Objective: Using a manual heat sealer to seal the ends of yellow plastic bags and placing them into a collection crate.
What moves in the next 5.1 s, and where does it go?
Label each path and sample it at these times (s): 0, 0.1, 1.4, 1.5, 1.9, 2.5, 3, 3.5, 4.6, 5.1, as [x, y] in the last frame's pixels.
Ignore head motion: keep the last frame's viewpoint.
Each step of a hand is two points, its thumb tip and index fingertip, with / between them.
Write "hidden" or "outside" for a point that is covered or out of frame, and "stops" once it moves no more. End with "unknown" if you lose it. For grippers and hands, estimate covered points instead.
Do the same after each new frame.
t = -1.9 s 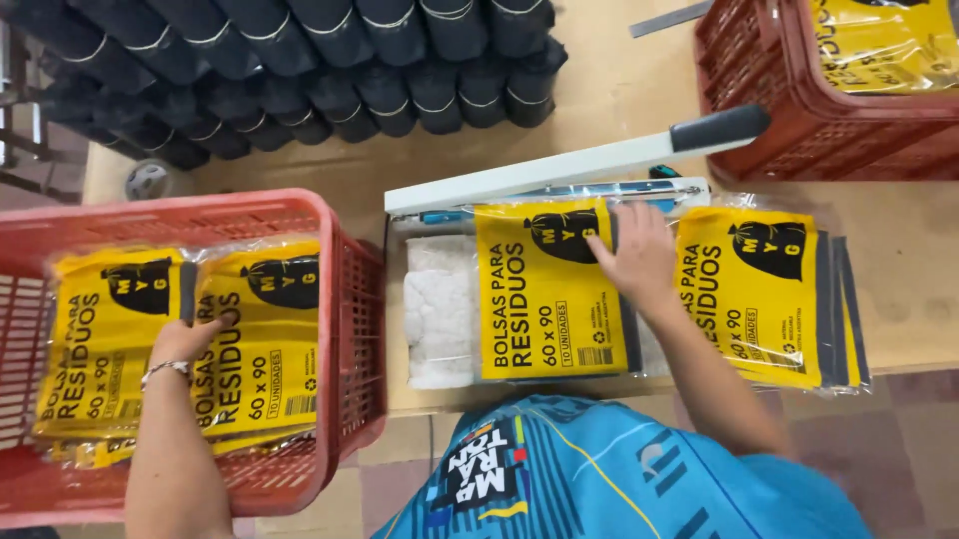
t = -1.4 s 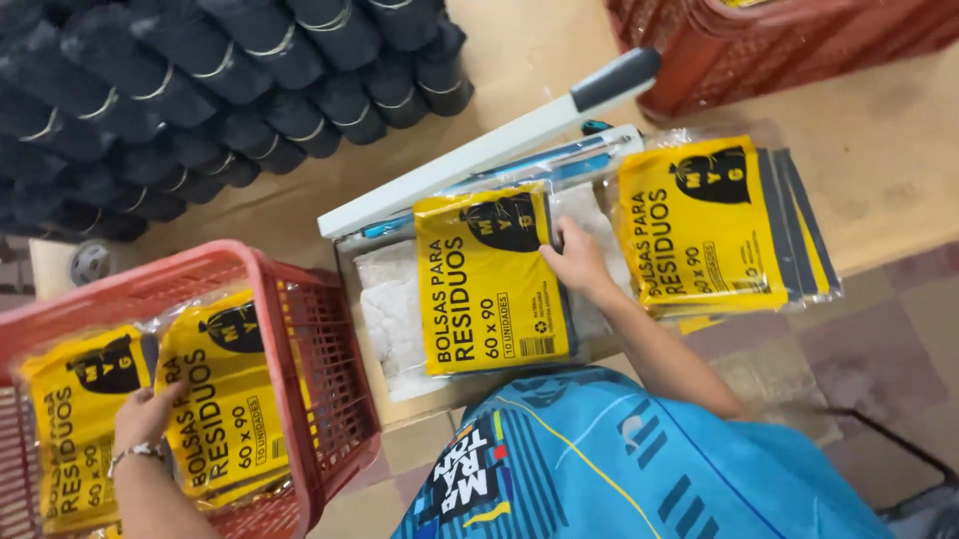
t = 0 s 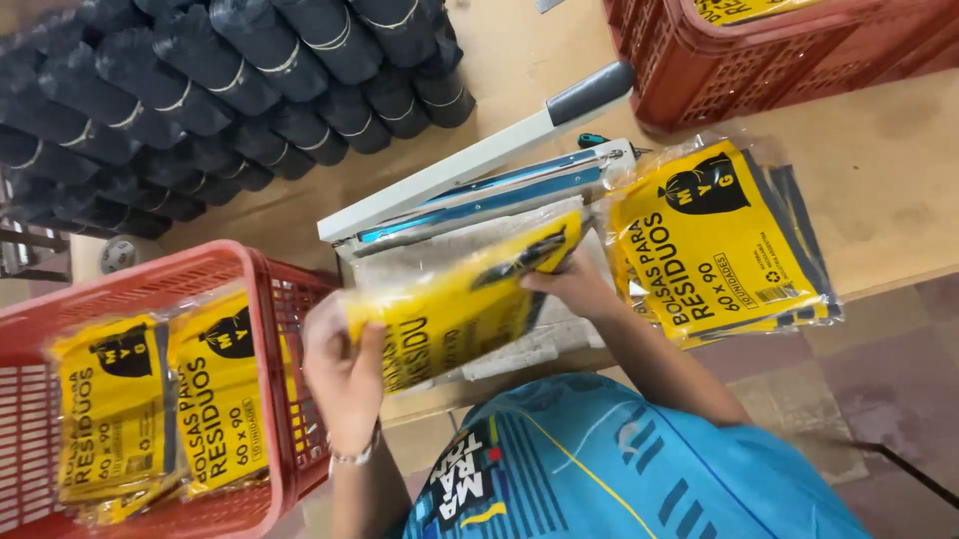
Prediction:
heat sealer lever arm: [479, 154] [479, 154] [479, 154] [479, 154] [469, 159] [462, 182] [463, 181] [466, 183] [451, 156] [451, 156]
yellow garbage bag pack: [462, 304] [463, 293] [492, 274] [492, 274] [497, 278] [495, 282] [497, 283] [497, 284] [570, 269] [628, 243]
left hand: [377, 319]/[351, 299] [391, 306]/[370, 288] [392, 225]/[392, 238] [391, 225]/[392, 238] [388, 228]/[390, 241] [399, 237]/[401, 248] [420, 260]/[416, 274] [431, 271]/[418, 280] [463, 324]/[481, 328] [224, 348]/[218, 347]
right hand: [511, 287]/[507, 236] [518, 282]/[517, 244] [527, 163]/[536, 178] [516, 157]/[531, 174] [465, 124]/[490, 125] [468, 146]/[499, 153] [475, 147]/[504, 154] [477, 149]/[505, 154] [558, 262]/[556, 237] unknown

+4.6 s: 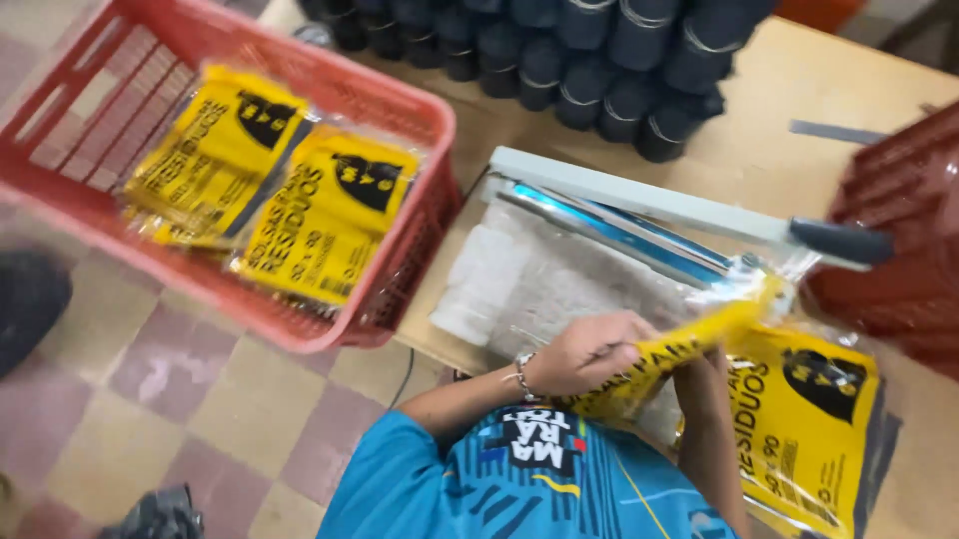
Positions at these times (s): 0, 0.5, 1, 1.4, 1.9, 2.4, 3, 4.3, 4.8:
heat sealer lever arm: [686, 205] [686, 205] [686, 205] [686, 205] [686, 205] [686, 205] [686, 205] [643, 214] [643, 213]
yellow garbage bag pack: [674, 356] [737, 375] [802, 395] [813, 424] stops
yellow garbage bag pack: [330, 214] [330, 214] [345, 212] [333, 146] [637, 324] [584, 319] [597, 303] [596, 301] [601, 293]
left hand: [641, 346]/[642, 358] [375, 192]/[367, 186] [313, 187]/[301, 184] [315, 122]/[306, 107] [537, 319]/[542, 306] [538, 252]/[532, 249] [545, 209]/[539, 210] [554, 233]/[542, 235] [566, 269]/[544, 265]

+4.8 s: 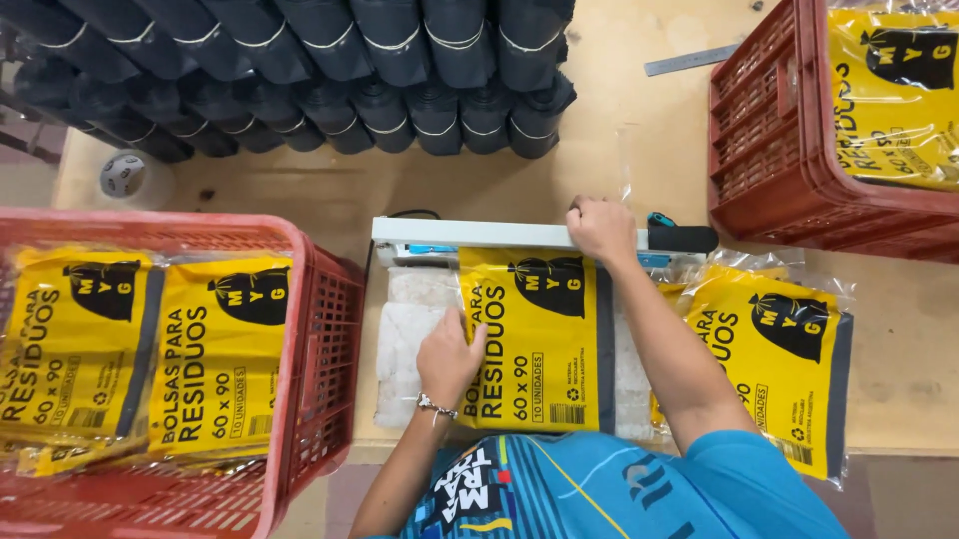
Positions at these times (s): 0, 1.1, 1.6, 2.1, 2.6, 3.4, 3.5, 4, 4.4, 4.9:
heat sealer lever arm: [542, 235] [574, 237] stops
yellow garbage bag pack: [532, 340] [555, 344] [649, 378] [766, 357] [753, 353] [772, 376] stops
yellow garbage bag pack: [78, 344] [78, 344] [78, 344] [78, 344] [72, 341] [96, 347] [144, 342] [299, 305] [508, 377] [514, 399]
left hand: [490, 326]/[469, 329] [503, 344]/[497, 356] [569, 417]/[562, 398] [227, 326]/[232, 321] [157, 344]/[119, 324] [47, 342]/[38, 334] [80, 344]/[68, 343] [314, 370]/[315, 363] [558, 388]/[560, 384] [443, 349]/[435, 329]
right hand: [571, 212]/[572, 213] [587, 333]/[622, 300] [707, 363]/[715, 349] [824, 328]/[832, 350] [790, 350]/[799, 362] [598, 348]/[596, 335] [575, 349]/[574, 338] [534, 399]/[519, 374] [556, 332]/[553, 312] [583, 409]/[574, 395]

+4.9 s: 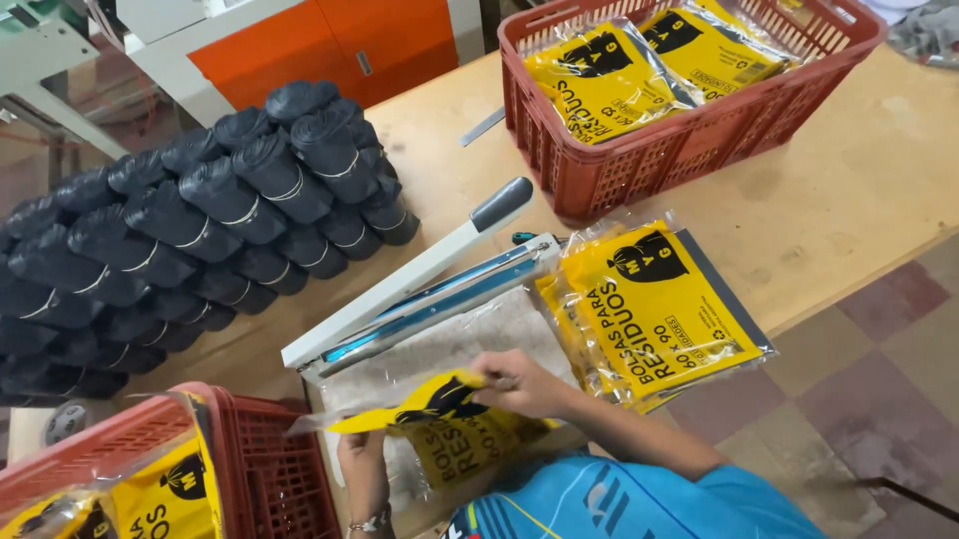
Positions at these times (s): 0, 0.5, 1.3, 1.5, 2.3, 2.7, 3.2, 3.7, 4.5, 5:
heat sealer lever arm: [411, 275] [411, 275] [411, 275] [412, 269] [418, 292] [416, 292] [419, 291] [429, 292] [422, 272] [422, 272]
yellow garbage bag pack: [442, 424] [462, 402] [456, 378] [464, 379] [455, 378] [447, 376] [450, 373] [463, 382] [528, 356] [686, 302]
left hand: [382, 419]/[371, 407] [374, 390]/[381, 399] [372, 342]/[373, 349] [371, 342]/[373, 350] [383, 357]/[382, 372] [410, 368]/[394, 384] [424, 371]/[390, 382] [433, 371]/[392, 385] [476, 371]/[473, 386] [626, 318]/[595, 295]
right hand: [474, 394]/[464, 387] [495, 323]/[496, 326] [461, 278]/[467, 277] [413, 249]/[425, 246] [441, 257]/[458, 268] [420, 263]/[460, 272] [414, 268]/[453, 270] [426, 258]/[451, 263] [545, 349]/[567, 312] [691, 295]/[712, 269]

